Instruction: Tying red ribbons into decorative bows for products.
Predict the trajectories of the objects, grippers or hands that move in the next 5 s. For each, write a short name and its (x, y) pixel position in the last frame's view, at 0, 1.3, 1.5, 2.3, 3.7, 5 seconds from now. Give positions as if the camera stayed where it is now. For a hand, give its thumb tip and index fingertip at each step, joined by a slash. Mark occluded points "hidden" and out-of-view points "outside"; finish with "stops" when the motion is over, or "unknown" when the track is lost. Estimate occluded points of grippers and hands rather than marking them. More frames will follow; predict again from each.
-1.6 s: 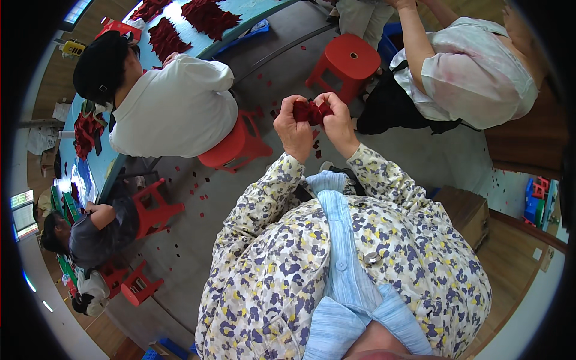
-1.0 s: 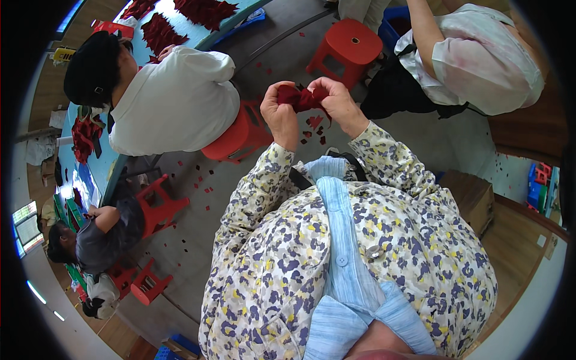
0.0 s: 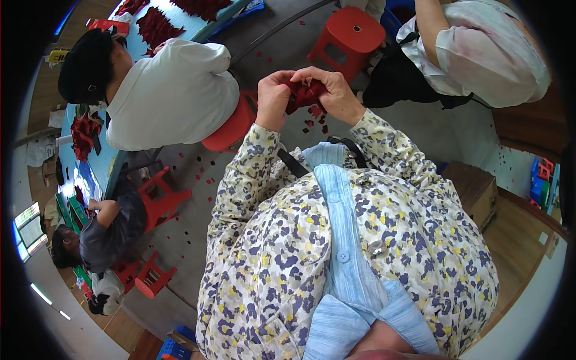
dark red ribbon bow: (305, 94) (295, 99) (296, 92) (301, 100) (302, 103) (305, 103)
left hand: (292, 87)/(300, 75) (281, 71)/(280, 74) (264, 68)/(281, 74) (274, 72)/(297, 88) (274, 70)/(281, 80) (288, 77)/(298, 94)
right hand: (313, 88)/(299, 81) (303, 101)/(295, 94) (308, 86)/(302, 78) (315, 102)/(313, 83) (316, 104)/(313, 89) (320, 105)/(315, 93)

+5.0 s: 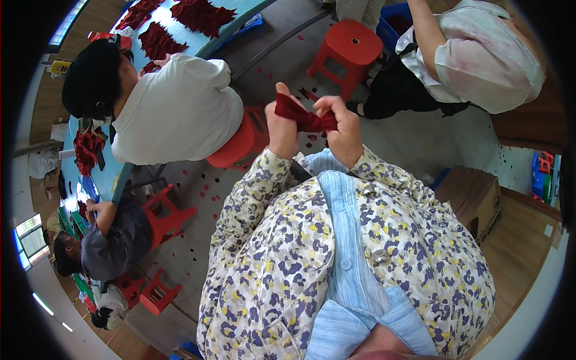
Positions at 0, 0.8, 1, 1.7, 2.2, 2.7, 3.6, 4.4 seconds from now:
dark red ribbon bow: (309, 121) (318, 126) (316, 124) (323, 129) (326, 127) (328, 126) (322, 119) (318, 121)
left hand: (291, 95)/(301, 112) (297, 100)/(317, 117) (286, 96)/(308, 113) (304, 96)/(317, 120) (300, 91)/(311, 112) (286, 87)/(315, 108) (294, 84)/(312, 104) (287, 84)/(313, 108)
right hand: (323, 121)/(318, 110) (330, 113)/(331, 104) (327, 119)/(327, 105) (332, 119)/(331, 114) (342, 113)/(339, 114) (344, 117)/(342, 112) (333, 116)/(332, 112) (330, 108)/(330, 103)

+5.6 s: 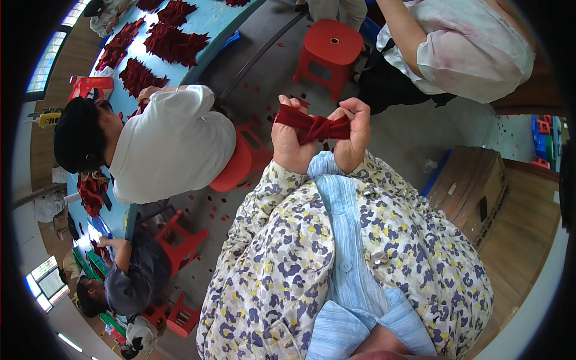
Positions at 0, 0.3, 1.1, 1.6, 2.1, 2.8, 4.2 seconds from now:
dark red ribbon bow: (319, 128) (318, 131) (319, 139) (318, 144) (315, 147) (311, 149) (314, 135)
left hand: (276, 96)/(291, 104) (272, 101)/(306, 110) (292, 106)/(311, 128) (286, 114)/(306, 132) (270, 121)/(310, 136) (283, 122)/(304, 138) (269, 111)/(286, 119)
right hand: (334, 120)/(341, 105) (336, 127)/(330, 114) (334, 130)/(333, 119) (334, 131)/(328, 132) (331, 130)/(324, 128) (329, 141)/(320, 139) (331, 131)/(330, 113)

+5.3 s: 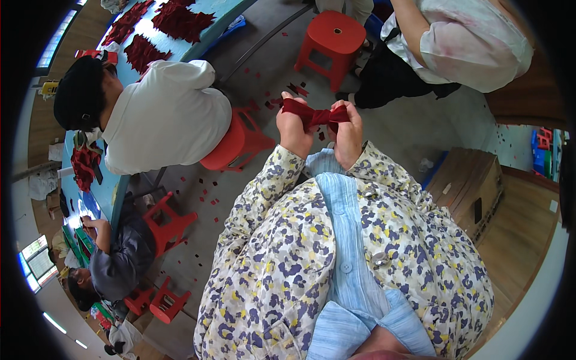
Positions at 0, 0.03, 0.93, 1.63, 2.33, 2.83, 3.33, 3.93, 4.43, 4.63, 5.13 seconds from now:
left hand: (280, 90)/(296, 100) (281, 90)/(296, 100) (276, 93)/(290, 101) (274, 92)/(286, 99) (281, 90)/(297, 101) (292, 88)/(300, 100) (291, 90)/(297, 98) (286, 92)/(301, 104) (295, 91)/(302, 99) (294, 91)/(302, 100) (300, 92)/(312, 100)
right hand: (336, 109)/(335, 106) (336, 110)/(336, 106) (330, 105)/(335, 99) (328, 99)/(336, 92) (335, 107)/(343, 88) (335, 100)/(342, 88) (337, 103)/(342, 88) (336, 102)/(337, 90) (348, 106)/(348, 81) (342, 100)/(347, 82) (341, 95)/(346, 82)

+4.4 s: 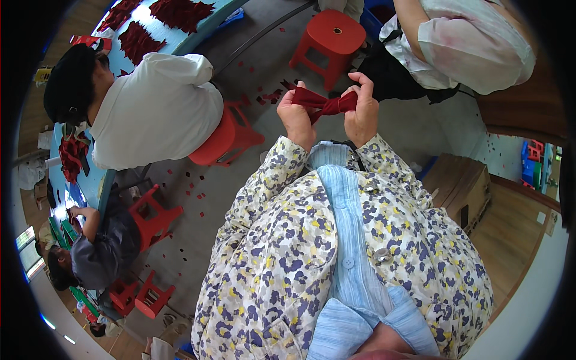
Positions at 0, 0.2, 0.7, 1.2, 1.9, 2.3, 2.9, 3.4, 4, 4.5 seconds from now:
dark red ribbon bow: (329, 106) (328, 106) (330, 106) (323, 103) (326, 107) (324, 105) (327, 102) (332, 98) (344, 92) (345, 97)
left hand: (297, 82)/(304, 91) (296, 83)/(304, 92) (303, 84)/(314, 93) (297, 87)/(301, 88) (263, 114)/(265, 96) (320, 113)/(323, 100) (322, 107)/(327, 102) (321, 104)/(326, 96) (332, 95)/(337, 90) (334, 98)/(339, 94)
right hand: (350, 101)/(352, 76) (345, 94)/(351, 77) (344, 89)/(350, 78) (333, 91)/(326, 88) (329, 85)/(320, 83) (320, 99)/(312, 88) (331, 97)/(328, 95) (335, 95)/(331, 83) (357, 91)/(353, 74) (359, 92)/(354, 76)

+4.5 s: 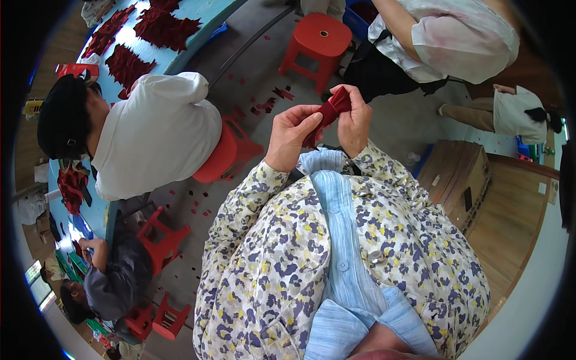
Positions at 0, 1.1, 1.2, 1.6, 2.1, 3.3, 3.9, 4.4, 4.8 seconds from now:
dark red ribbon bow: (329, 111) (314, 123) (312, 125) (309, 128) (309, 126) (309, 137) (308, 138) (310, 141) (316, 138)
left hand: (318, 115)/(322, 109) (309, 125)/(315, 124) (312, 129)/(317, 128) (308, 129)/(315, 128) (293, 137)/(303, 130) (310, 143)/(309, 137) (314, 145)/(312, 140) (316, 148)/(314, 142) (317, 144)/(316, 132)
right hand: (343, 104)/(335, 89) (323, 110)/(316, 99) (319, 112)/(312, 102) (316, 110)/(308, 104) (315, 107)/(307, 103) (319, 127)/(316, 123) (321, 135)/(319, 130) (324, 140)/(324, 133) (328, 131)/(331, 128)

